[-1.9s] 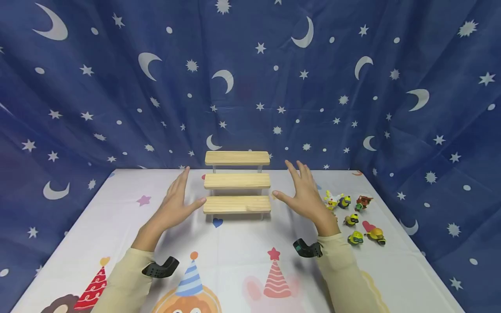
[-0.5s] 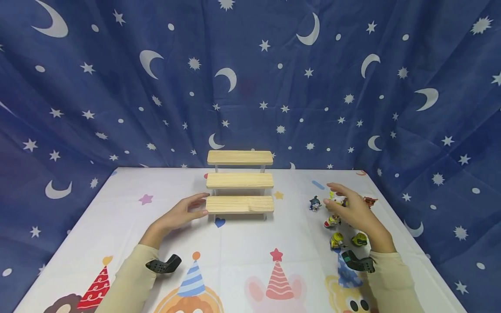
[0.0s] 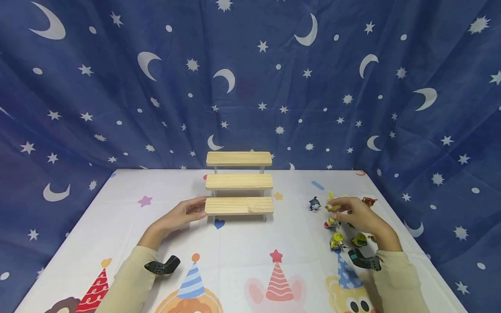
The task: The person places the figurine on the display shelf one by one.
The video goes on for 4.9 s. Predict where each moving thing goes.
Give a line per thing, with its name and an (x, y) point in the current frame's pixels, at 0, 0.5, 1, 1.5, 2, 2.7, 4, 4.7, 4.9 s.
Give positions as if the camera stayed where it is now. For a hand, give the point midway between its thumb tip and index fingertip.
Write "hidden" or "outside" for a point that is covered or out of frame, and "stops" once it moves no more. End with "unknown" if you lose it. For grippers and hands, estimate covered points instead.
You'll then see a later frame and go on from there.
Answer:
pale green figurine with red and brown details: (331, 223) (331, 223) (331, 222) (330, 222) (327, 219) (316, 206) (291, 186) (272, 178) (265, 175)
right hand: (328, 210) (332, 217) (330, 218) (331, 217) (329, 213) (319, 203) (292, 180) (272, 170) (266, 168)

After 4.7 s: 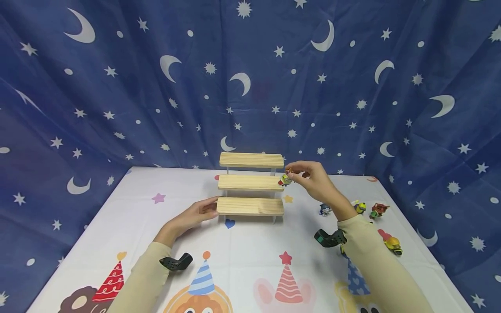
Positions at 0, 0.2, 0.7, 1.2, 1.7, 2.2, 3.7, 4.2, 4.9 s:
pale green figurine with red and brown details: (286, 179) (279, 176) (267, 170) (258, 162) (241, 159) (230, 155) stops
right hand: (285, 172) (279, 170) (268, 163) (255, 156) (239, 150) (228, 146) (228, 142) (239, 138) (259, 146)

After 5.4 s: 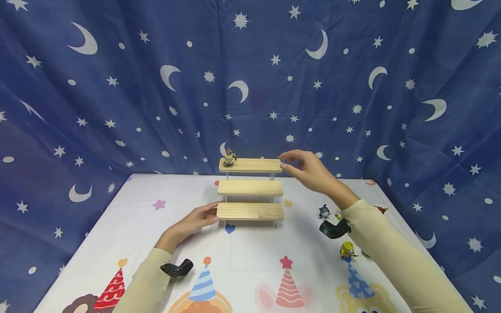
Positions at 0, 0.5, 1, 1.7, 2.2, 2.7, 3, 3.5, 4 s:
right hand: (278, 163) (302, 176) (318, 183) (337, 197) (342, 208) (349, 219) (350, 227) (351, 239) (347, 245)

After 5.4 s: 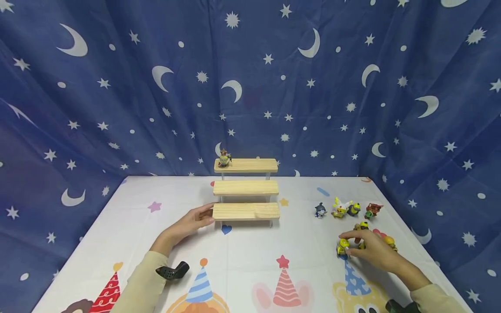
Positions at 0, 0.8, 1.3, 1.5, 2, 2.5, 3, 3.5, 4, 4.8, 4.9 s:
green figurine with yellow helmet: (343, 248) (337, 229) (323, 220) (318, 217) (307, 206) (295, 191) (282, 177) (271, 166) (262, 160) (252, 158) (251, 158)
right hand: (341, 244) (335, 224) (322, 217) (316, 214) (306, 203) (294, 188) (281, 173) (268, 163) (261, 157) (251, 154) (250, 154)

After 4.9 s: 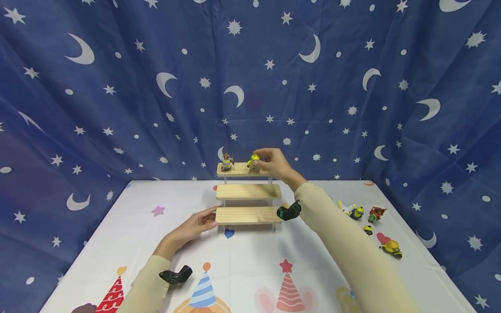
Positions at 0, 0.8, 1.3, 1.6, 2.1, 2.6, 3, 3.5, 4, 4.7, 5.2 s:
right hand: (252, 158) (245, 160) (243, 160) (244, 160) (243, 159) (243, 158) (247, 154) (258, 154) (266, 161) (288, 177) (306, 185)

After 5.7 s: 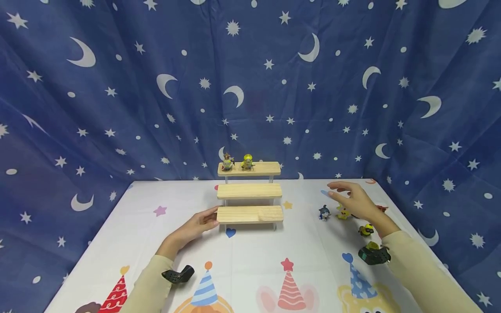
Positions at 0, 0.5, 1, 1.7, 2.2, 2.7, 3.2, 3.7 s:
white and yellow long-eared figurine: (344, 212) (344, 212) (344, 212) (342, 211) (341, 211) (342, 186) (332, 178) (319, 172)
right hand: (327, 189) (341, 195) (345, 205) (344, 208) (342, 207) (344, 184) (334, 175) (321, 169)

